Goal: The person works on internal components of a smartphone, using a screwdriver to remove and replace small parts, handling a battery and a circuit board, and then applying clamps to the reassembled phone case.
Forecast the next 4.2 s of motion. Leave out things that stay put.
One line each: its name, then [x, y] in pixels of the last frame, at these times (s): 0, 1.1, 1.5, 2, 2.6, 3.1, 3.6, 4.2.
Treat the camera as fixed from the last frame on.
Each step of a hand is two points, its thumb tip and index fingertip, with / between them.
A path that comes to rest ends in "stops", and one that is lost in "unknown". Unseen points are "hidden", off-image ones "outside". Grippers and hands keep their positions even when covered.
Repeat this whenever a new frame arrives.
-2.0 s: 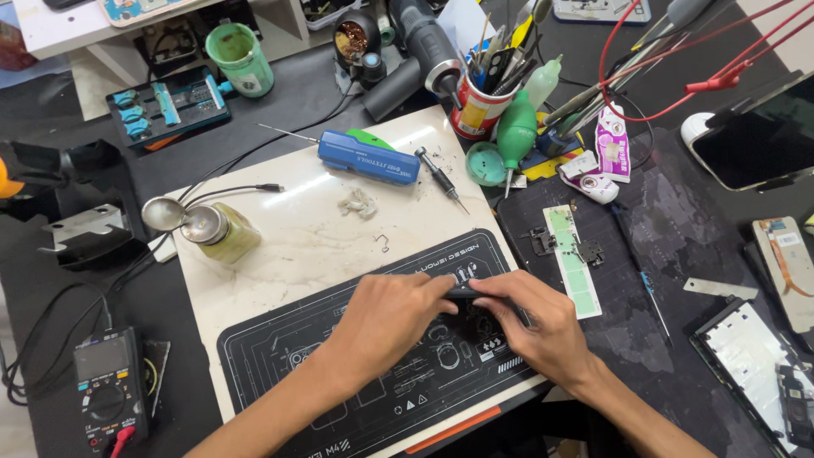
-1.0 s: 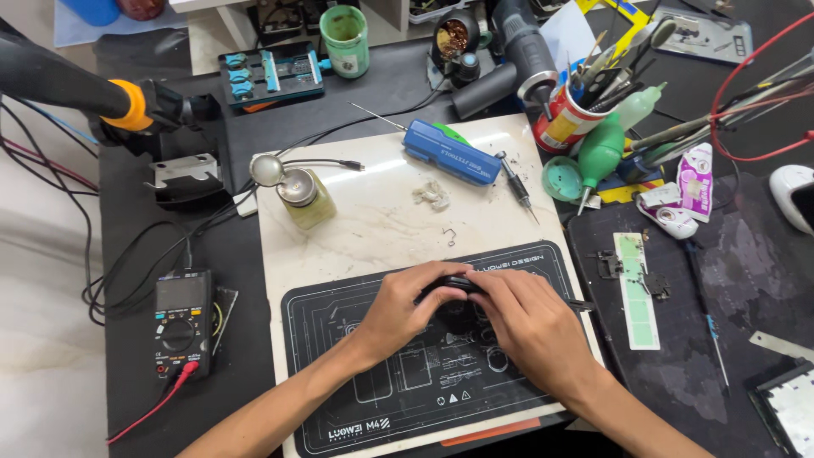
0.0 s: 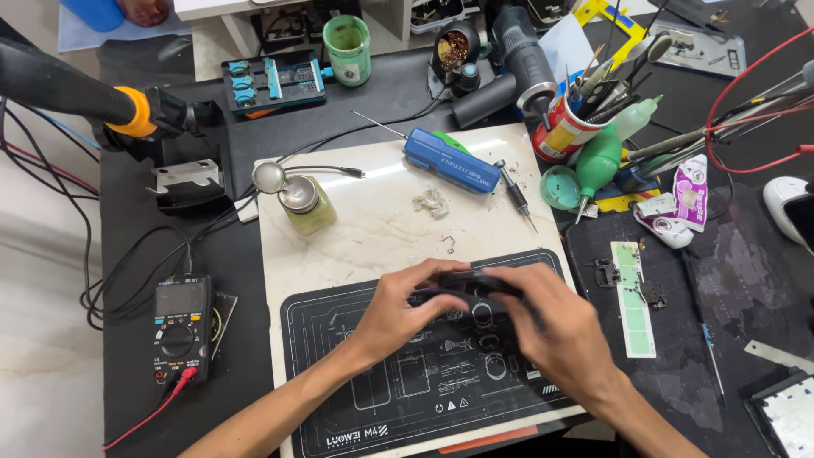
black smartphone: [477, 284] [492, 323] [492, 299] [475, 292] [477, 292] [474, 283] [465, 275] [470, 294]
left hand: [460, 304]/[467, 267] [487, 328]/[492, 308] [484, 317]/[488, 288] [461, 306]/[438, 299] [464, 302]/[449, 288] [467, 291]/[453, 287] [464, 295]/[447, 278] [447, 302]/[464, 277]
right hand: [502, 300]/[496, 270] [508, 327]/[508, 312] [528, 308]/[530, 290] [493, 306]/[491, 281] [483, 303]/[479, 279] [485, 293]/[478, 274] [479, 290]/[477, 271] [514, 330]/[511, 300]

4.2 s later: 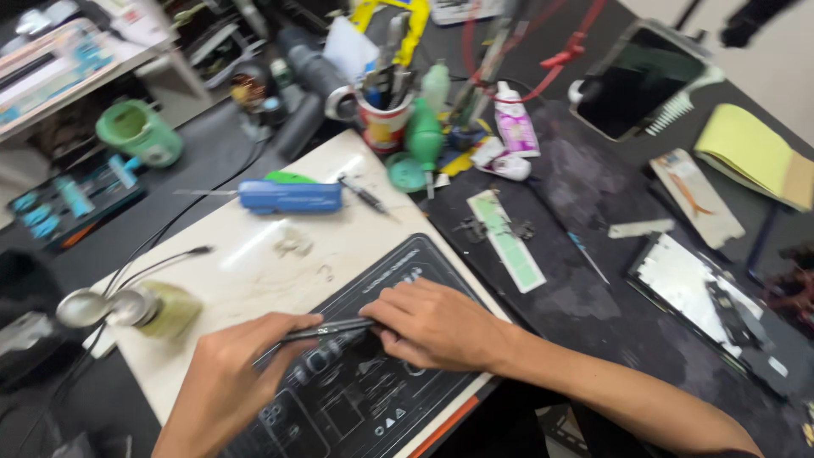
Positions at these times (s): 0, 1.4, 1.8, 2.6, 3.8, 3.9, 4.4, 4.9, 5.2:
black smartphone: [328, 331] outside outside [783, 195] [704, 299] [687, 296] [627, 277] [533, 264] [407, 302]
red-edged smartphone: hidden outside outside outside outside outside outside [728, 243] [543, 270]
phone display panel with orange ribbon: [696, 197] [729, 208] [721, 218] [623, 167] [597, 172] stops
brown and black screw clamp: hidden hidden hidden hidden hidden hidden hidden [665, 195] [497, 244]
brown and black screw clamp: hidden hidden hidden hidden hidden hidden hidden [669, 256] [519, 293]
brown and black screw clamp: hidden hidden hidden hidden hidden hidden hidden [673, 303] [536, 334]
left hand: [309, 351]/[314, 319] [671, 223]/[736, 188] [667, 216]/[711, 198] [626, 194]/[625, 133] [684, 294]/[688, 294] [666, 293]/[669, 291] [603, 278]/[603, 276] [509, 263]/[508, 234] [395, 286]/[391, 263]
right hand: [386, 340]/[369, 315] [788, 258]/outside outside [731, 238]/[785, 176] [783, 281]/outside [779, 291]/outside [802, 299]/outside [655, 274]/[708, 187] [509, 312]/[519, 215]

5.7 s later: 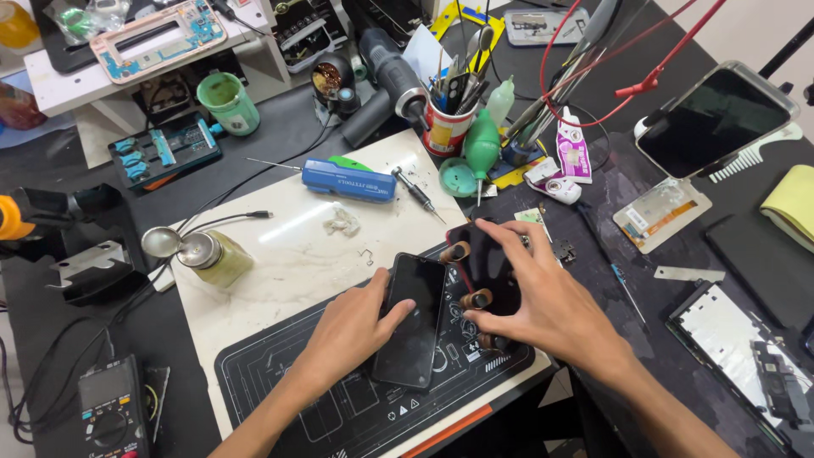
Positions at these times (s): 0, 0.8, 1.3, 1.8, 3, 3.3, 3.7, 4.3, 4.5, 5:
black smartphone: [410, 321] [394, 346] stops
red-edged smartphone: [490, 274] [416, 266] [404, 281] [399, 276] [399, 267] [393, 260] [400, 268] [390, 262] [389, 257] [381, 251]
brown and black screw clamp: hidden hidden [436, 236] [434, 237] [507, 194] stops
brown and black screw clamp: hidden [451, 271] [440, 285] [436, 283] [437, 275] [431, 265] [433, 273] [429, 264] [430, 262] [449, 248]
brown and black screw clamp: hidden hidden [439, 325] [435, 324] [436, 316] [433, 305] [437, 311] [430, 304] [430, 302] [424, 293]
brown and black screw clamp: [454, 252] [391, 235] [393, 241] [387, 237] [378, 232] [369, 225] [378, 234] [367, 226] [369, 225] [357, 221]
brown and black screw clamp: [477, 299] [409, 286] [397, 299] [389, 291] [380, 293] [375, 283] [384, 287] [376, 281] [378, 281] [369, 276]
brown and black screw clamp: [492, 341] [420, 333] [394, 345] [389, 338] [380, 340] [378, 327] [387, 334] [381, 325] [383, 325] [375, 320]
left hand: [410, 303]/[383, 286] [400, 242]/[448, 252] [405, 252]/[445, 256] [398, 248]/[440, 262] [391, 243]/[434, 225] [380, 236]/[427, 219] [391, 241]/[430, 238] [378, 237]/[415, 221] [380, 235]/[425, 222] [369, 228]/[407, 209]
right hand: [467, 320]/[481, 216] [400, 308]/[418, 221] [446, 229]/[440, 241] [449, 253]/[452, 219] [517, 193]/[515, 182] [511, 197]/[513, 180] [435, 261]/[434, 251] [431, 280]/[447, 245] [432, 273]/[442, 257] [474, 257]/[461, 244]

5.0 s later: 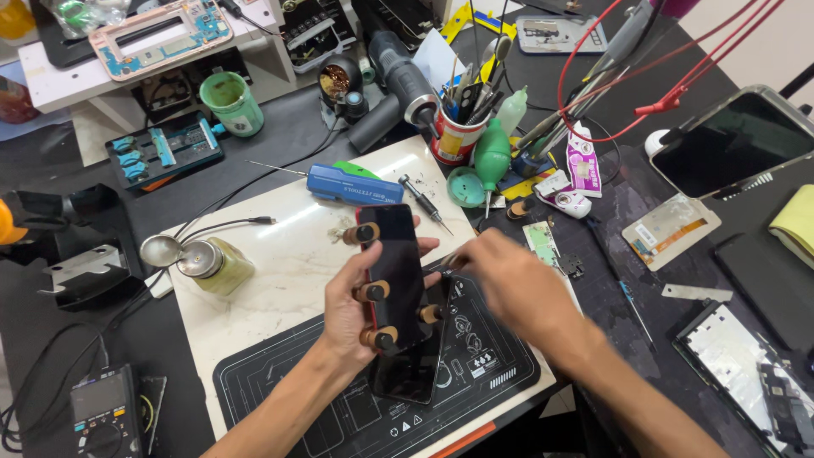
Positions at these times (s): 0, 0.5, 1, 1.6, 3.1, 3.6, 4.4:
red-edged smartphone: [393, 277] [380, 268] [384, 270] [391, 274] [444, 351] [442, 353] [445, 314]
brown and black screw clamp: [455, 263] [511, 225] stops
brown and black screw clamp: [431, 313] [428, 297] [429, 300] [502, 253] [572, 225] stops
brown and black screw clamp: [361, 234] [338, 228] [346, 235] [347, 232] [447, 279] [440, 281] [531, 204]
brown and black screw clamp: [373, 291] [358, 283] [366, 291] [363, 292] [430, 333] [429, 332] [422, 314]
brown and black screw clamp: [379, 337] [373, 329] [381, 334] [376, 340] [410, 377] [409, 377] [406, 360]
left hand: [375, 243]/[413, 222] [348, 228]/[400, 207] [360, 239]/[424, 244] [359, 240]/[408, 215] [437, 298]/[475, 310] [435, 299]/[473, 318] [425, 276]/[472, 276]
right hand: [480, 273]/[467, 258] [504, 231]/[524, 215] [441, 305]/[446, 283] [515, 262]/[505, 252] [461, 305]/[453, 280] [462, 297]/[446, 282] [535, 206]/[552, 190]

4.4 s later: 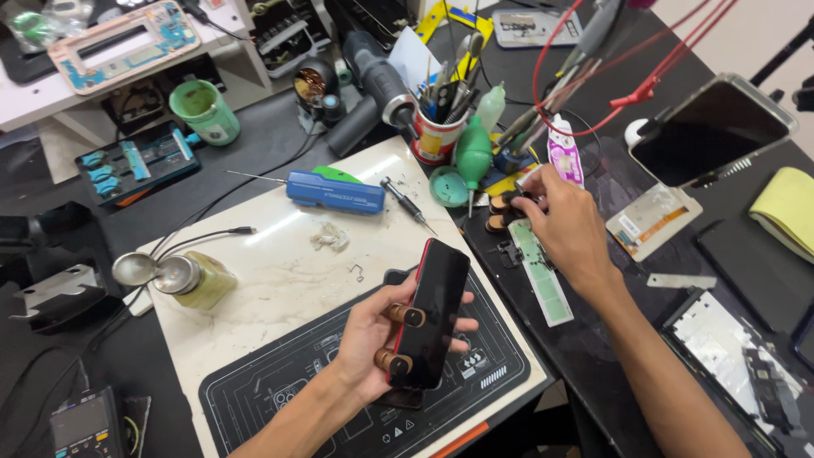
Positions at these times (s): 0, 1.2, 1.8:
red-edged smartphone: [430, 314] [421, 283] [434, 285]
brown and black screw clamp: [407, 316] [403, 297] [391, 324]
brown and black screw clamp: [393, 363] [401, 344] [395, 349]
left hand: [408, 277]/[456, 274] [402, 268]/[429, 256] [392, 260]/[436, 260]
right hand: [516, 200]/[533, 183] [422, 316]/[418, 291] [425, 340]/[401, 326]

